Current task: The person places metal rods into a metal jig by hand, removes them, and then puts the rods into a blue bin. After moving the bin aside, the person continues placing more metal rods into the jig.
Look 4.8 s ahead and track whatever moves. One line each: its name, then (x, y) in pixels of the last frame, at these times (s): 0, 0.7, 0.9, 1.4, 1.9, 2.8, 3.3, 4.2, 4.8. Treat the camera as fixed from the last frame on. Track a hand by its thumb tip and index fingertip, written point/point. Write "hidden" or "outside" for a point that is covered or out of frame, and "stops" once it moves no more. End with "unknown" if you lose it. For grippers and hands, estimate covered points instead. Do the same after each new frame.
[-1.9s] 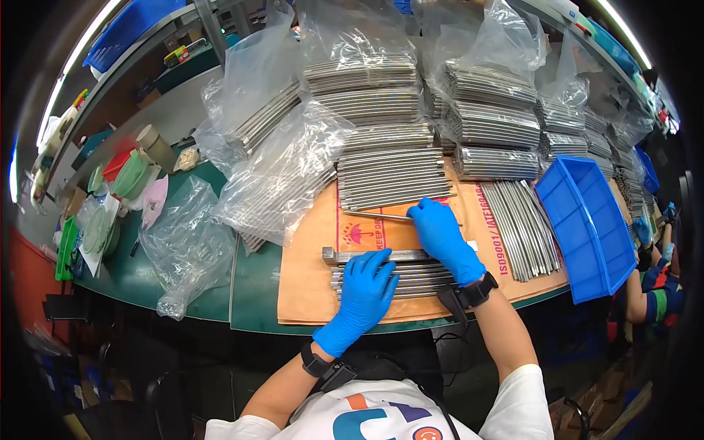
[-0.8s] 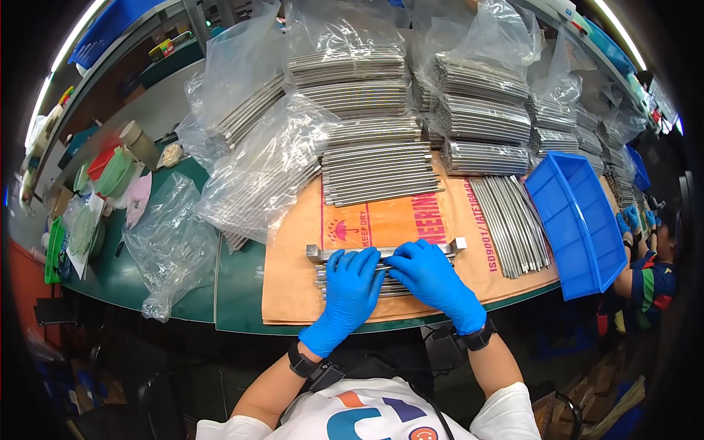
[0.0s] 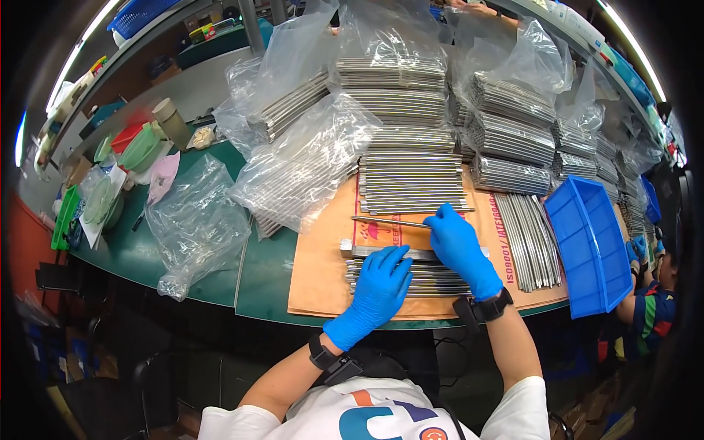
metal rod: (411, 224) (416, 254) (413, 254) hidden hidden hidden hidden hidden hidden
metal rod: hidden (425, 211) (425, 211) (425, 210) (414, 253) (414, 262) hidden hidden hidden
metal rod: hidden hidden hidden hidden hidden hidden (419, 229) (411, 255) hidden
left hand: (409, 276)/(409, 258) (410, 278)/(405, 249) (410, 277)/(405, 249) (410, 275)/(409, 261) (412, 276)/(409, 248) (404, 275)/(404, 256) (410, 282)/(409, 269) (402, 273)/(400, 244) (405, 276)/(406, 258)
right hand: (430, 232)/(426, 225) (423, 259)/(424, 250) (423, 259)/(424, 250) (439, 218)/(440, 212) (433, 255)/(429, 244) (425, 264)/(419, 253) (435, 234)/(434, 228) (419, 257)/(417, 248) (433, 229)/(429, 217)

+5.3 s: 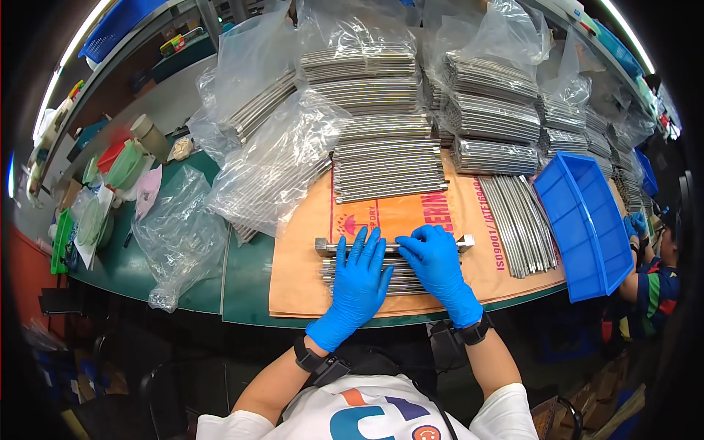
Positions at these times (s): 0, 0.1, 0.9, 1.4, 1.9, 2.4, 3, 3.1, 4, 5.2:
metal rod: hidden hidden hidden (405, 209) (396, 245) (393, 256) hidden hidden hidden hidden
metal rod: hidden hidden hidden (396, 215) (396, 215) (396, 215) (398, 221) (398, 227) (391, 246) hidden
metal rod: hidden hidden hidden (396, 211) (396, 211) (396, 211) (398, 217) (397, 220) (396, 214) (395, 245)
left hand: (388, 268)/(380, 239) (388, 267)/(380, 238) (389, 266)/(386, 252) (390, 269)/(388, 250) (391, 268)/(382, 237) (386, 269)/(382, 244) (391, 267)/(387, 249) (391, 269)/(386, 249) (391, 271)/(380, 238) (395, 272)/(385, 241)
right hand: (400, 250)/(400, 239) (399, 250)/(399, 239) (411, 190)/(412, 181) (423, 220)/(415, 213) (405, 249)/(405, 238) (401, 265)/(400, 255) (414, 225)/(415, 216) (415, 226)/(416, 218) (398, 250)/(397, 239) (407, 251)/(405, 240)

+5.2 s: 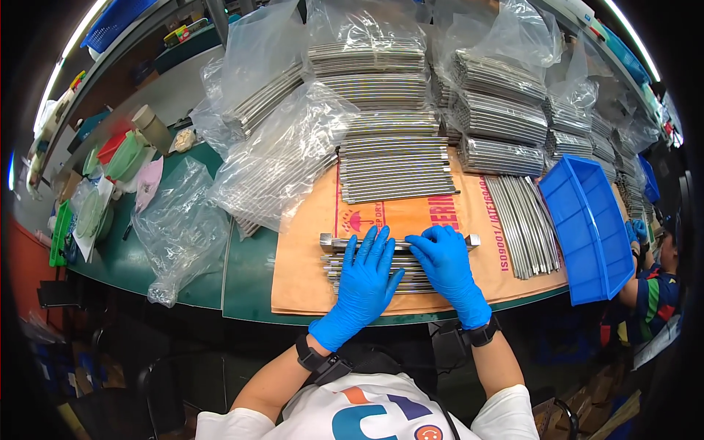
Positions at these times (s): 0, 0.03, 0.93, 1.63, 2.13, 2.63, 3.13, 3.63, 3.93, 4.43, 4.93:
bundle of metal rods: (400, 275) (400, 275) (400, 274) (400, 280) (402, 286) (533, 217) (525, 216) (529, 218) (527, 218) (528, 224) (528, 224)
left hand: (399, 271)/(390, 239) (399, 271)/(390, 239) (388, 294)/(384, 254) (388, 298)/(388, 270) (404, 301)/(399, 274) (470, 271)/(489, 238) (406, 302)/(413, 274) (393, 304)/(399, 279) (386, 302)/(392, 278) (370, 245)/(382, 229) (351, 248)/(360, 231)
right hand: (411, 250)/(409, 239) (412, 250)/(409, 239) (409, 294)/(414, 258) (403, 300)/(405, 273) (408, 289)/(409, 274) (527, 242)/(537, 232) (512, 230)/(535, 222) (521, 210)/(537, 206) (520, 208)/(532, 214) (438, 206)/(444, 198) (406, 202)/(407, 202)

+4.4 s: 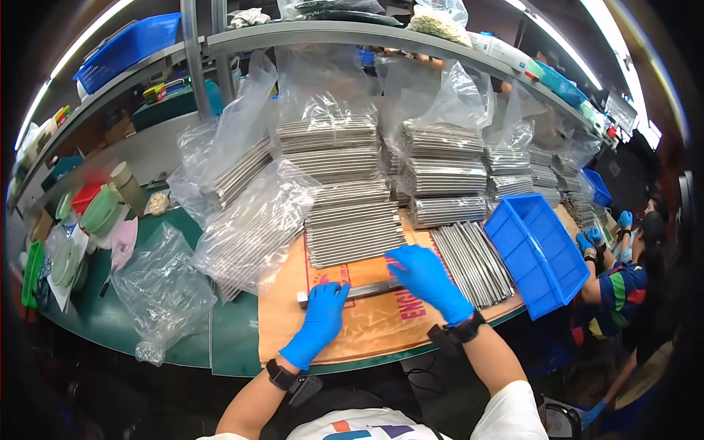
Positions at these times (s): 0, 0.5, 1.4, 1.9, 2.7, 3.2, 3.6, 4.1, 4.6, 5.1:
metal rod: hidden (374, 271) (365, 291) (364, 289) (363, 306) (367, 315) stops
metal rod: hidden hidden hidden hidden (370, 271) (362, 298) (360, 300) (365, 306) hidden hidden
metal rod: hidden hidden hidden hidden (370, 268) (366, 271) (366, 271) (366, 272) (362, 296) (362, 298)
left hand: (342, 304)/(351, 289) (326, 308)/(332, 293) (340, 312)/(345, 289) (340, 310)/(346, 294) (360, 321)/(360, 307) (353, 315)/(351, 286) (351, 315)/(346, 288) (349, 317)/(347, 298) (354, 316)/(353, 290) (353, 314)/(350, 290)
right hand: (399, 264)/(403, 256) (370, 263)/(370, 263) (370, 299)/(367, 291) (368, 304)/(366, 296) (383, 270)/(381, 267) (370, 298)/(367, 288) (364, 300)/(362, 291) (377, 273)/(372, 267) (373, 298)/(368, 289) (369, 300)/(365, 290)

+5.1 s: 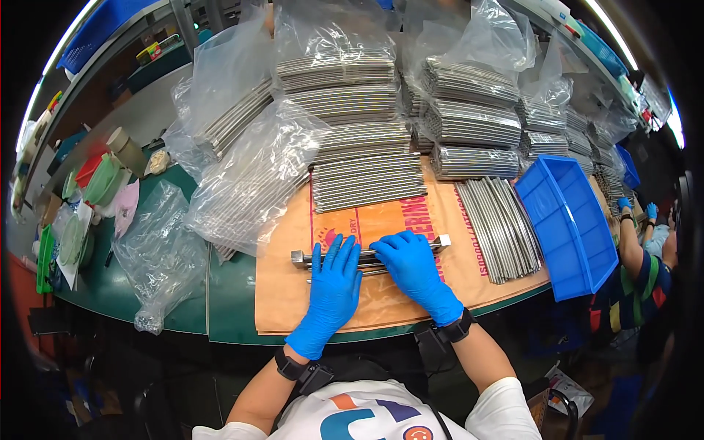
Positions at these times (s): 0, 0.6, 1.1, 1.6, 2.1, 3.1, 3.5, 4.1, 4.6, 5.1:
metal rod: hidden (375, 206) (379, 220) (376, 248) (374, 248) (370, 265) hidden hidden hidden hidden
metal rod: hidden (374, 201) (375, 211) (377, 224) (377, 224) (377, 224) (377, 221) (372, 256) (371, 265) hidden
metal rod: hidden hidden hidden hidden hidden hidden hidden (376, 213) (376, 213) (383, 226)
right hand: (379, 257)/(375, 247) (388, 204)/(390, 198) (391, 219)/(389, 214) (382, 248)/(388, 241) (386, 252)/(382, 242) (371, 270)/(367, 260) (391, 228)/(384, 217) (382, 260)/(378, 249) (379, 250)/(377, 240) (393, 228)/(392, 223)

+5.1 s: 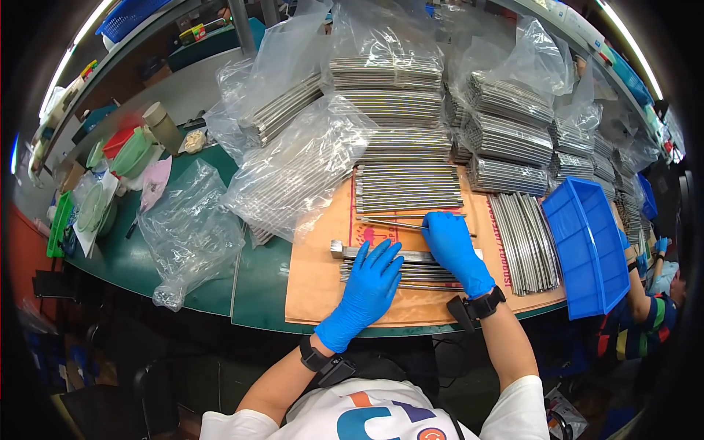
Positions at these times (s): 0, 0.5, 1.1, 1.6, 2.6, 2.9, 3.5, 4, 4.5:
metal rod: (418, 228) (407, 253) (403, 259) hidden hidden hidden hidden hidden hidden
metal rod: (411, 217) (411, 217) (411, 217) (421, 230) (404, 262) hidden hidden hidden hidden
metal rod: hidden hidden hidden hidden (410, 208) (414, 214) (405, 254) (405, 255) (404, 263)
left hand: (397, 277)/(400, 255) (395, 276)/(396, 246) (392, 275)/(394, 254) (396, 274)/(398, 246) (391, 273)/(392, 252) (394, 273)/(395, 255) (392, 273)/(395, 243) (391, 271)/(391, 243) (393, 272)/(394, 256)
right hand: (426, 231)/(425, 226) (409, 259)/(406, 249) (405, 259)/(404, 249) (425, 235)/(426, 231) (407, 263)/(407, 254) (422, 213)/(423, 209) (410, 260)/(409, 248) (408, 258)/(407, 249) (410, 229)/(411, 220)

